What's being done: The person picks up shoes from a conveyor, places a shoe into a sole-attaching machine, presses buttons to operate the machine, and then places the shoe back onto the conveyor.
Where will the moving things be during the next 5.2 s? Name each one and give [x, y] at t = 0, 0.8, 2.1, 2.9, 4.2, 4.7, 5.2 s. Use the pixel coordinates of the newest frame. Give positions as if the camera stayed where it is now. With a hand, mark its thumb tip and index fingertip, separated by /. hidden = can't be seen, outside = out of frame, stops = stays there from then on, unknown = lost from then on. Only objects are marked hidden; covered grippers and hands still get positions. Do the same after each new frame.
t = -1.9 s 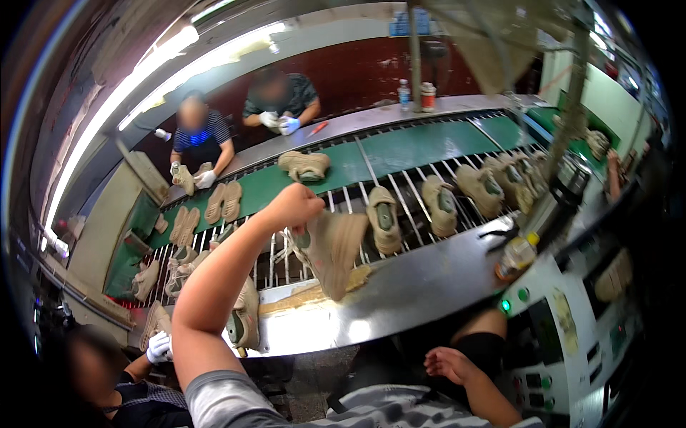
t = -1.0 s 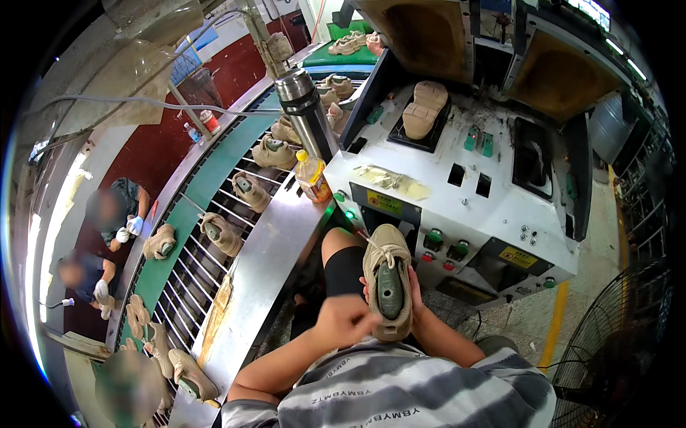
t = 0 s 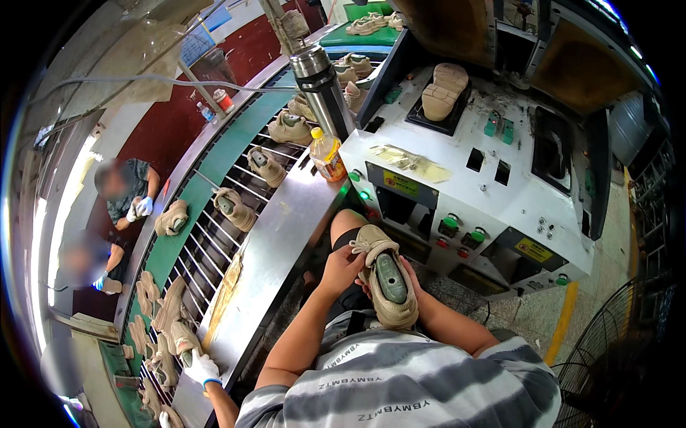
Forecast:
beige sneaker on green last: [386, 278] [561, 165] [557, 140] hidden hidden hidden hidden
beige sneaker on green last: [444, 91] [444, 91] [444, 91] [459, 91] [214, 232] [225, 219] [225, 219]
beige sneaker on green last: [169, 306] [169, 306] [169, 306] [169, 306] [169, 306] [169, 306] [175, 286]
left hand: [363, 254]/[365, 253] [384, 255]/[383, 263] [461, 252]/[463, 254] [266, 288]/[270, 287] [210, 239]/[207, 232] [197, 250]/[188, 253] [187, 294]/[173, 290]
right hand: [401, 255]/[368, 266] [563, 177]/[588, 155] [558, 279]/[554, 286] [445, 84]/[476, 80] [345, 230]/[352, 234] [356, 228]/[367, 230] [353, 231]/[363, 232]

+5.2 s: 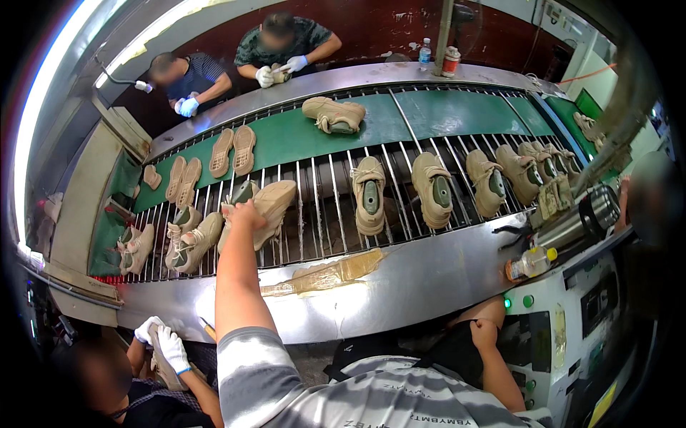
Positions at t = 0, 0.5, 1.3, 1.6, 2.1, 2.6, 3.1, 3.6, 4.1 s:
beige sneaker on green last: [263, 214] [292, 259] [571, 334] [620, 304] [606, 297] [610, 302] [610, 302] hidden hidden
beige sneaker on green last: [333, 114] [333, 114] [333, 114] [333, 114] [333, 114] [333, 114] [333, 114] [333, 114] [348, 109]
left hand: [264, 225]/[249, 203] [273, 282]/[282, 270] [441, 312]/[443, 313] [411, 291]/[412, 293] [396, 302]/[394, 297] [487, 304]/[488, 300] [475, 307]/[480, 306] [348, 185]/[349, 191] [340, 120]/[333, 124]
right hand: [472, 323]/[477, 330] [469, 335]/[469, 335] [578, 343]/[572, 331] [630, 293]/[640, 295] [607, 284]/[621, 294] [557, 346]/[562, 343] [478, 365]/[477, 364] [448, 292]/[448, 292] [445, 301]/[447, 300]

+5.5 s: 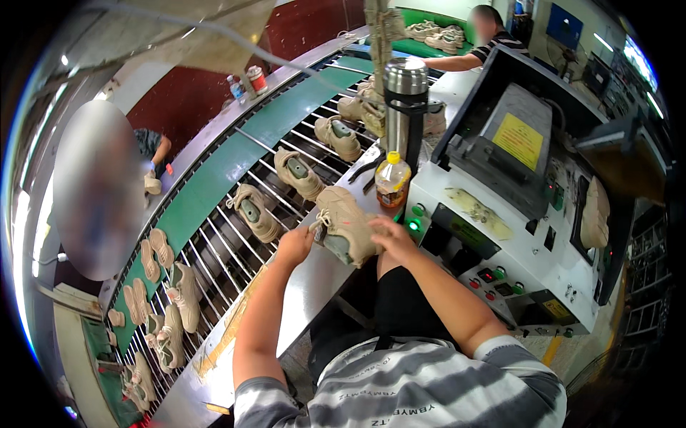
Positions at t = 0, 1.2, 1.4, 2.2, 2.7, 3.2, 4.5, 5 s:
beige sneaker on green last: [595, 214] [614, 235] [599, 256] [216, 253] [231, 234] [229, 226] [258, 216] [258, 216]
beige sneaker on green last: [345, 225] [334, 240] [334, 240] [337, 240] [338, 243] [335, 245] [583, 271] [595, 215]
left hand: [313, 232]/[308, 237] [297, 298]/[299, 302] [346, 293]/[346, 291] [224, 266]/[219, 264] [252, 243]/[238, 247] [243, 235]/[228, 240] [339, 249]/[338, 247] [337, 250]/[336, 249]
right hand: [373, 237]/[370, 224] [593, 240]/[609, 249] [577, 254]/[583, 255] [356, 240]/[369, 218] [350, 251]/[359, 229] [349, 253]/[358, 231] [587, 300]/[593, 272] [593, 210]/[606, 204]

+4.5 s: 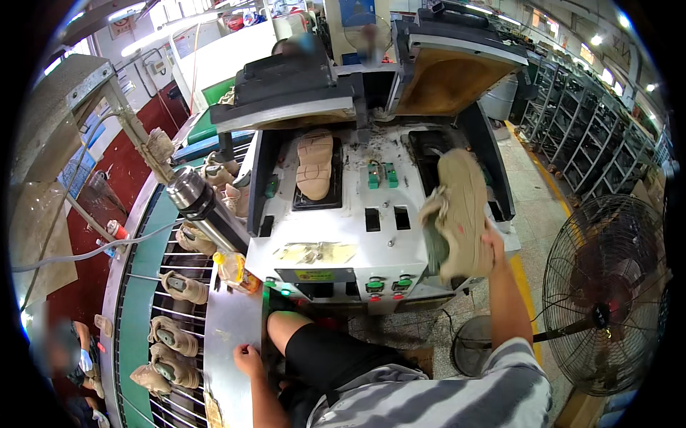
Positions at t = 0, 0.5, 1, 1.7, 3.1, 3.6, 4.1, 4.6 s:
beige sneaker on green last: [314, 164] [314, 164] [314, 164] [314, 164] [352, 162] [212, 359] [229, 413] [231, 408]
beige sneaker on green last: [457, 217] [443, 155] [439, 158] [444, 165] stops
left hand: [248, 348]/[247, 347] [248, 350]/[246, 349] [246, 349]/[245, 350] [417, 292]/[417, 290] [258, 382]/[260, 382] [233, 396]/[224, 378] [270, 419]/[248, 422] [184, 415]/outside
right hand: [484, 236]/[473, 206] [438, 153]/[450, 135] [433, 162]/[445, 146] [506, 261]/[505, 267] [337, 186]/[349, 168] [250, 373]/[235, 358] [279, 425]/[247, 402] [293, 387]/[276, 375]

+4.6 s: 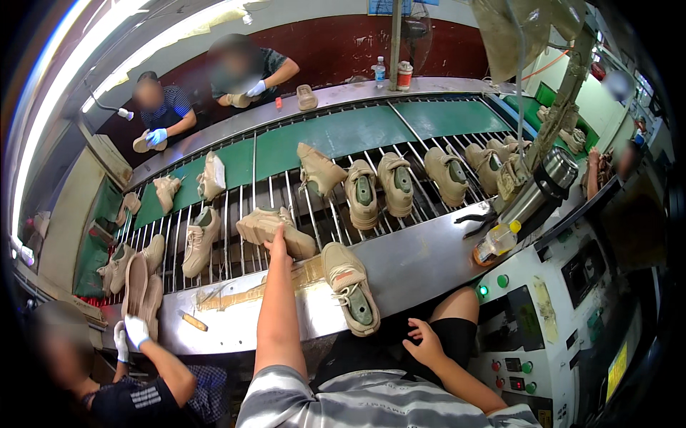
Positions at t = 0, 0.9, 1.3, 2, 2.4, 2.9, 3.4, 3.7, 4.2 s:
beige sneaker on green last: [275, 232] [442, 359] [493, 386] [486, 383] [493, 380] [488, 378] [486, 380] [480, 384] [487, 376]
left hand: [283, 226]/[266, 239] [367, 335]/[429, 350] [425, 350]/[439, 335] [458, 389]/[485, 370] [464, 366]/[467, 362] [453, 360]/[467, 348] [475, 344]/[473, 333] [472, 351]/[474, 335] [455, 335]/[452, 330]
right hand: [405, 342]/[410, 321] [463, 297]/[444, 281] [516, 367]/[508, 347] [476, 368]/[463, 353] [489, 365]/[465, 355] [485, 361]/[459, 353] [485, 360]/[458, 352] [477, 363]/[452, 353] [485, 367]/[460, 356]

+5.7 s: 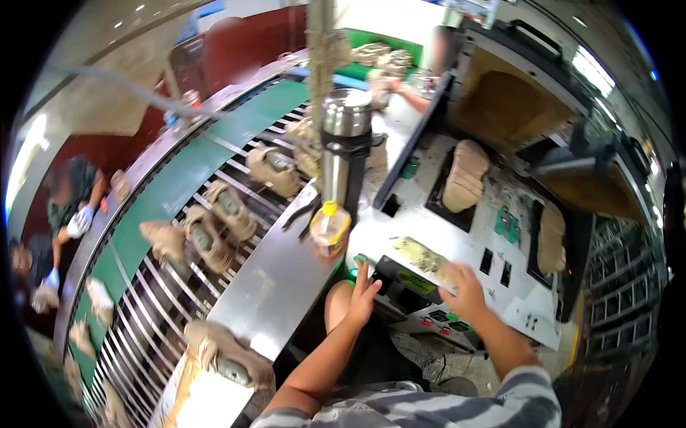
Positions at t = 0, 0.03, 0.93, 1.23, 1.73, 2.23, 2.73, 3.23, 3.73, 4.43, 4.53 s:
beige sneaker on green last: [229, 356] [229, 356] [191, 325] [160, 293] [165, 294] [169, 291] [177, 280] stops
beige sneaker on green last: [551, 239] [551, 239] [551, 239] [551, 239] [551, 239] [551, 239] [551, 239] [553, 244] [573, 277] [244, 311] [216, 282]
beige sneaker on green last: [164, 241] [164, 241] [164, 241] [164, 241] [176, 229] [223, 264] [305, 295] stops
left hand: [374, 288]/[362, 267] [373, 285]/[361, 266] [229, 336]/[197, 337] [188, 307]/[164, 306] [192, 312]/[169, 311] [188, 313]/[168, 315] [289, 311]/[269, 299] [284, 331]/[270, 319] [332, 334]/[333, 329] [226, 332]/[224, 309] [200, 297]/[200, 280]
right hand: [446, 280]/[452, 265] [442, 302]/[443, 289] [269, 311]/[264, 306] [200, 245]/[196, 230] [177, 224]/[186, 226] [243, 270]/[248, 239] [352, 313]/[352, 295] [552, 247]/[554, 245] [554, 283]/[567, 282] [347, 320]/[347, 302] [334, 309]/[339, 286]

